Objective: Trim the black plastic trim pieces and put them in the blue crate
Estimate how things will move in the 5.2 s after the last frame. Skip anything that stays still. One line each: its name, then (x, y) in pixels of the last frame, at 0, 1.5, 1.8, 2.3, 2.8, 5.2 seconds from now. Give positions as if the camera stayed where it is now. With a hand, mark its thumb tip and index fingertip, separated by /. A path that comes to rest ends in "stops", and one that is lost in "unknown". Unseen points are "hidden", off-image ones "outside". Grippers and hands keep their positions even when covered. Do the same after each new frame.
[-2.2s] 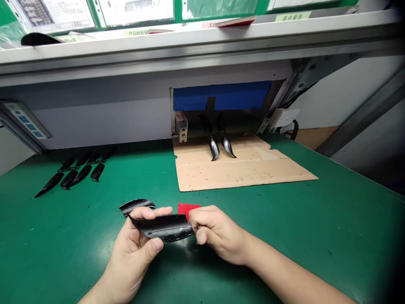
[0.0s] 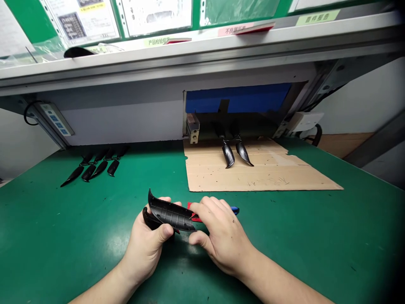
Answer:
curved black trim piece: (171, 214) (172, 219) (173, 220) (175, 218) (167, 222) hidden
blue utility knife: (228, 211) hidden (215, 235) (216, 232) (186, 248) hidden
left hand: (171, 223)/(166, 201) (170, 227)/(164, 206) (173, 228)/(164, 206) (174, 225)/(167, 203) (144, 201)/(161, 200) outside
right hand: (193, 240)/(188, 213) (203, 240)/(202, 236) (196, 235)/(199, 226) (192, 232)/(199, 223) (176, 239)/(174, 236) unknown

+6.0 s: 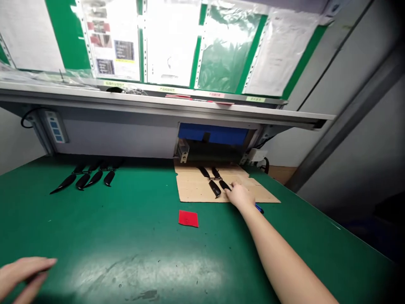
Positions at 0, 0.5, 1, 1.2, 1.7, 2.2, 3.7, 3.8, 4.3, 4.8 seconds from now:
set of black ribbed trim pieces: (214, 180) (206, 172) (162, 186) (164, 202) (155, 209) (165, 218) (166, 217) (169, 217) (171, 218) (165, 214)
black plastic runner: hidden hidden (153, 179) (154, 202) (151, 210) (161, 216) (160, 216) (162, 217) (163, 220) (153, 220)
red sanding pad: (188, 219) (188, 219) (188, 219) (188, 219) (191, 215) (179, 218) (192, 202) (185, 212) (191, 204) (188, 207)
blue utility knife: (258, 208) (254, 190) (212, 196) (222, 206) stops
right hand: (227, 186)/(232, 186) (230, 182)/(225, 179) (199, 204)/(200, 196) (199, 206)/(198, 201) (192, 218)/(187, 210) (183, 223)/(176, 212) (187, 206)/(184, 208) (187, 207)/(184, 210) (188, 206)/(181, 206) (191, 214)/(186, 203)

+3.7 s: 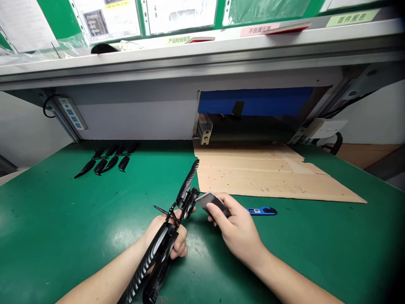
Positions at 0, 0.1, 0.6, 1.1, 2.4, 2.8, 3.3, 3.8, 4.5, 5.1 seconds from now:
set of black ribbed trim pieces: (170, 228) (172, 228) (175, 230) (164, 227) (199, 266) (196, 214) (173, 216) (202, 251) (200, 226) (196, 230)
black plastic runner: (169, 215) (171, 217) (172, 221) (158, 222) (183, 263) (189, 204) (180, 199) (188, 255) (187, 204) (167, 200)
red sanding pad: (212, 203) (200, 217) (208, 210) (197, 197) stops
left hand: (184, 214)/(195, 219) (184, 213)/(193, 229) (185, 215)/(193, 229) (173, 205)/(180, 211) (185, 237)/(166, 240) (186, 212)/(180, 223) (170, 197)/(162, 210) (184, 234)/(171, 245) (190, 221)/(188, 224) (174, 199)/(184, 206)
right hand: (204, 206)/(201, 208) (203, 208)/(200, 210) (206, 208)/(196, 206) (209, 218)/(203, 202) (214, 224)/(217, 221) (201, 219)/(202, 200) (205, 254)/(202, 239) (212, 246)/(206, 250) (192, 234)/(195, 213) (194, 229)/(191, 214)

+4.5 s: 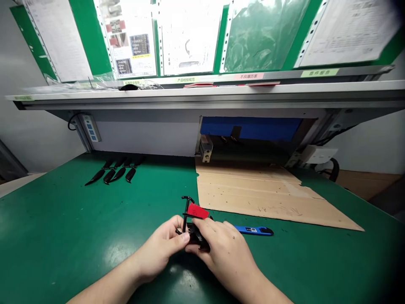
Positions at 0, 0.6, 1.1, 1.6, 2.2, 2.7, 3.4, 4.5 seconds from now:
set of black ribbed trim pieces: (197, 237) (193, 240) (195, 239) (196, 237) (185, 241) (187, 247) (184, 259) (184, 243)
black plastic runner: (186, 214) (170, 209) (23, 180) hidden hidden hidden hidden hidden
blue utility knife: (252, 231) (252, 231) (252, 231) (252, 231) (239, 226) (214, 231) (238, 228) (238, 223)
left hand: (188, 228)/(186, 232) (175, 208)/(184, 216) (131, 178)/(130, 174) (190, 235)/(204, 232) (184, 224)/(191, 214) (192, 234)/(195, 252) (192, 246)/(195, 265) (186, 227)/(194, 225)

